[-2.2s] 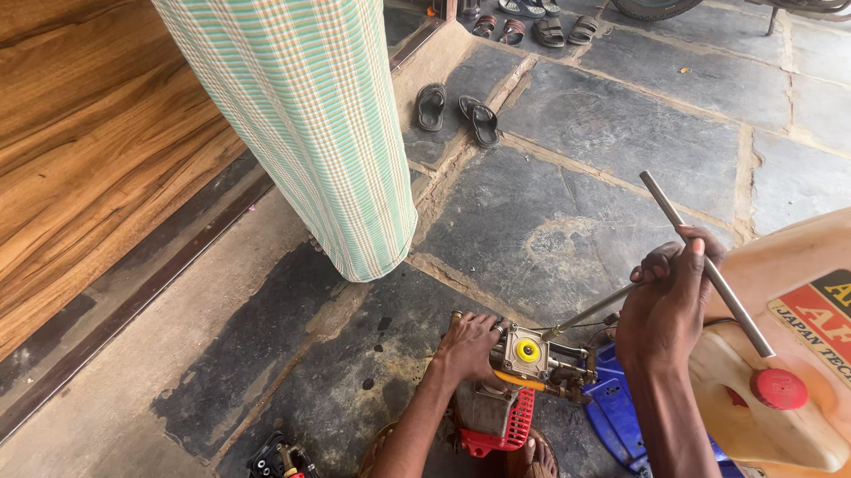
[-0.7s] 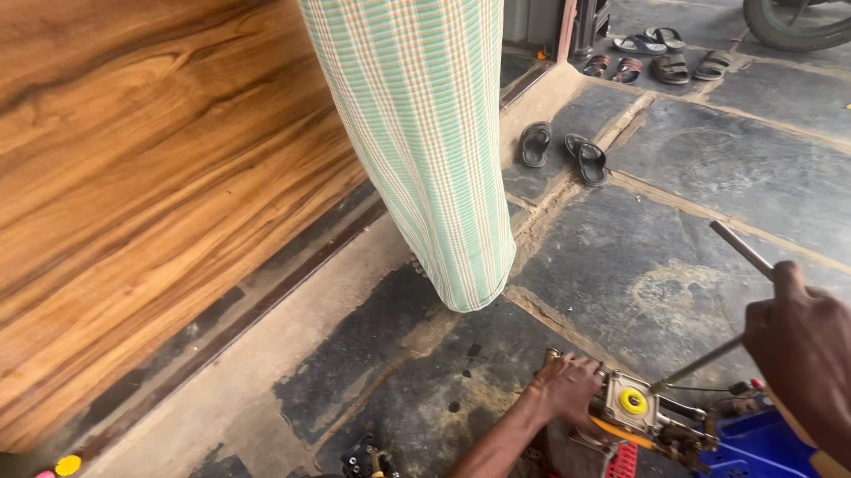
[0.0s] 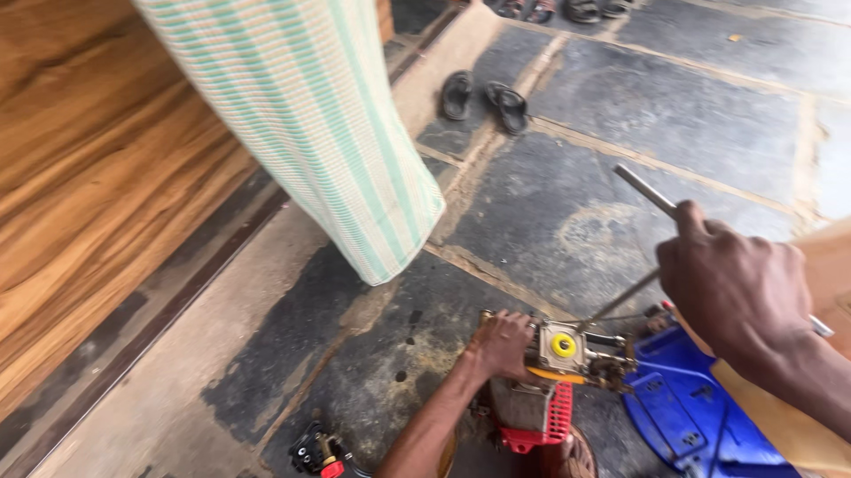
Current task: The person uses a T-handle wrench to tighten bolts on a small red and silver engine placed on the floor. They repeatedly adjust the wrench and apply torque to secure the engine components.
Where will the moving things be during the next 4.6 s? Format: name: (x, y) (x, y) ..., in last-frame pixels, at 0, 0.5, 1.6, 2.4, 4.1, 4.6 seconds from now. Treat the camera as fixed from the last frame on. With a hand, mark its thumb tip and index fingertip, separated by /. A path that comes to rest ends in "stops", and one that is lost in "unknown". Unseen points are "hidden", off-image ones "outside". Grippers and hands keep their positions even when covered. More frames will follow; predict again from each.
steel T-handle wrench: (691, 243) (683, 242) (661, 235) (680, 234) hidden hidden
left hand: (547, 395)/(512, 341) (540, 398)/(507, 348) (521, 392)/(513, 327) (521, 395)/(525, 316) (534, 362)/(514, 317) (536, 367)/(518, 317)
right hand: (677, 249)/(695, 241) (670, 245)/(691, 234) (691, 232)/(663, 255) (686, 216)/(664, 264) unknown

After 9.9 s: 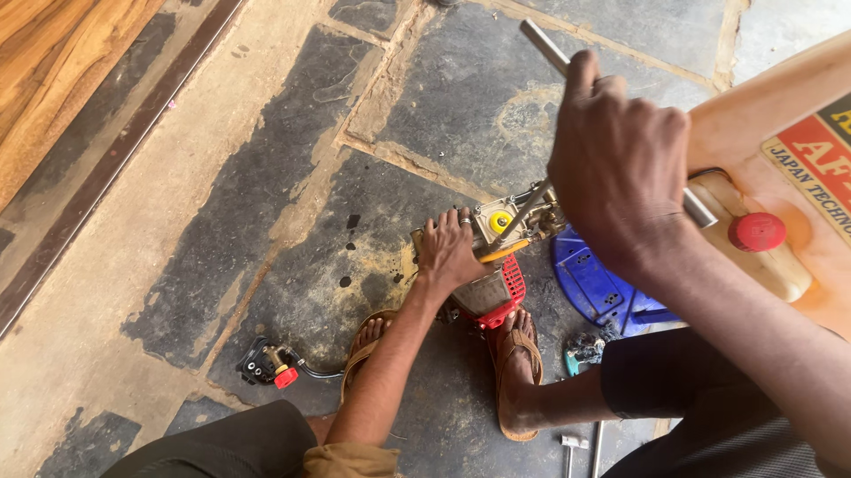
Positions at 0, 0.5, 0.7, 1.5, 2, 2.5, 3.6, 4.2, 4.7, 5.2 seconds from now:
steel T-handle wrench: (592, 133) (590, 134) (592, 134) (527, 227) (593, 138) (553, 129) (527, 148) (548, 149) (595, 177) (604, 125)
small red and silver engine: (488, 258) (487, 258) (488, 261) (475, 288) (484, 265) (461, 271) (460, 238) (475, 267) (482, 266) (485, 266)
left hand: (492, 267)/(461, 226) (459, 262)/(462, 208) (462, 264)/(462, 209) (481, 275)/(463, 234) (487, 280)/(463, 213) (459, 282)/(450, 211) (439, 238)/(447, 198) (471, 277)/(454, 219) (477, 286)/(460, 209) (477, 285)/(461, 210)
right hand: (590, 105)/(606, 86) (597, 117)/(601, 80) (599, 116)/(603, 91) (458, 203)/(453, 192) (614, 108)/(579, 117) (527, 144)/(521, 138) (536, 129)/(504, 180) (516, 151)/(533, 108) (589, 122)/(565, 165) (617, 131)/(592, 136)

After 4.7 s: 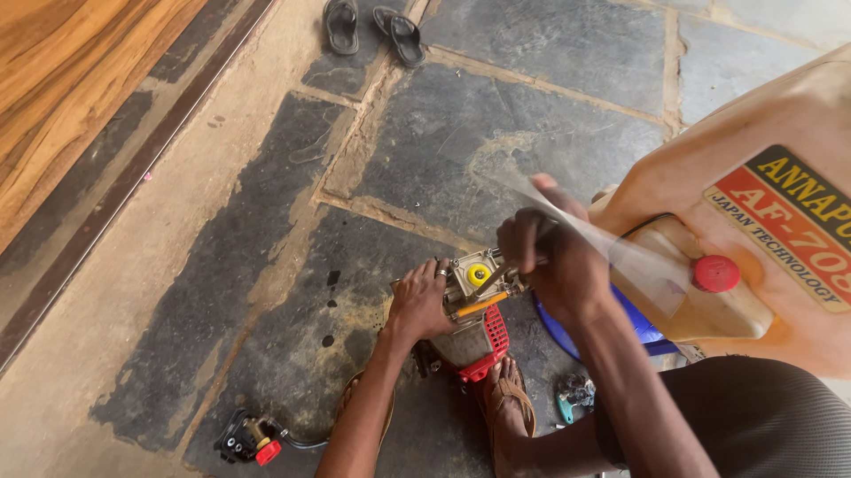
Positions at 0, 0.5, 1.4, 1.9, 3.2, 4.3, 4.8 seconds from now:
steel T-handle wrench: (558, 228) (559, 182) (542, 199) (545, 196) (654, 172) (645, 181) (663, 217)
left hand: (463, 332)/(440, 257) (463, 332)/(441, 257) (455, 278)/(455, 258) (462, 261)/(455, 256) (516, 286)/(502, 277) (492, 254)/(484, 249) (440, 233)/(451, 243)
right hand: (547, 178)/(529, 219) (571, 188)/(550, 192) (566, 189)/(510, 179) (570, 178)/(516, 173) (691, 168)/(624, 164) (662, 159)/(609, 160) (676, 159)/(635, 190)

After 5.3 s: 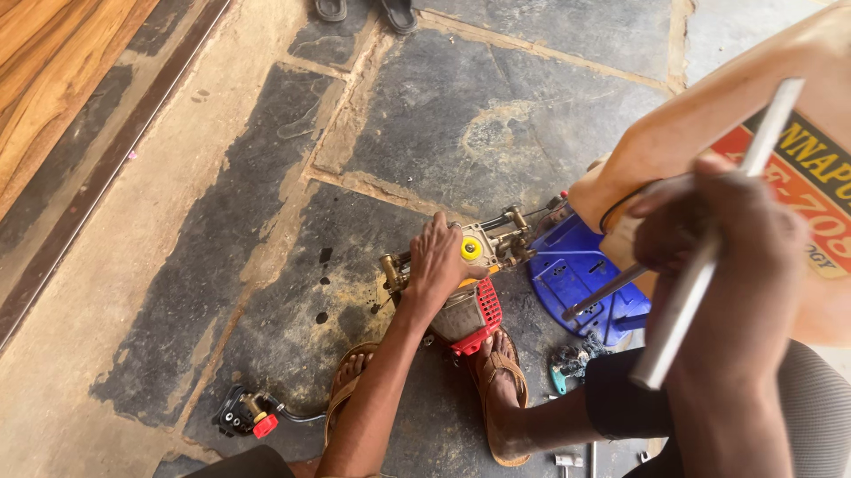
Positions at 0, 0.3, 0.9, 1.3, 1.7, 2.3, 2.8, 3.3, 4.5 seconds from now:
steel T-handle wrench: (711, 239) (638, 268) (666, 272) (657, 273) (654, 273) (632, 272) (626, 275) (620, 282) (609, 290)
square metal cover with yellow cap: (471, 248) (469, 250) (469, 253) (467, 247) (455, 227) (436, 242) (453, 236) (458, 239) (477, 255)
left hand: (482, 273)/(452, 241) (480, 274)/(452, 250) (480, 278)/(450, 252) (487, 271)/(451, 244) (463, 243)/(452, 224) (406, 252)/(452, 228) (450, 250)/(453, 238) (486, 254)/(442, 234) (482, 281)/(459, 255)
right hand: (723, 172)/(683, 197) (624, 213)/(583, 254) (658, 213)/(617, 249) (647, 216)/(615, 247) (643, 215)/(614, 242) (616, 218)/(587, 253) (607, 221)/(580, 255) (596, 227)/(570, 263) (583, 233)/(558, 271)

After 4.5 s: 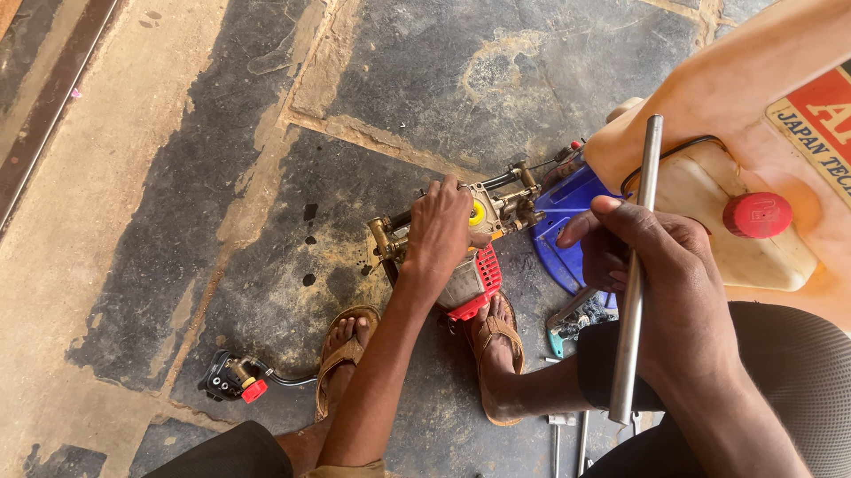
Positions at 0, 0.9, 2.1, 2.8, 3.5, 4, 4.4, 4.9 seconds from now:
steel T-handle wrench: (636, 271) (624, 266) (614, 274) stops
left hand: (480, 240)/(456, 212) (421, 187)/(436, 185) (443, 193)/(449, 186) (442, 194)/(445, 189) (446, 203)/(441, 195) (450, 200)/(442, 192) (452, 199)/(442, 192) (448, 200)/(446, 185)
right hand: (610, 204)/(575, 245) (599, 200)/(565, 236) (584, 208)/(557, 250) (582, 209)/(559, 247) (581, 209)/(559, 249) (579, 211)/(550, 248) stops

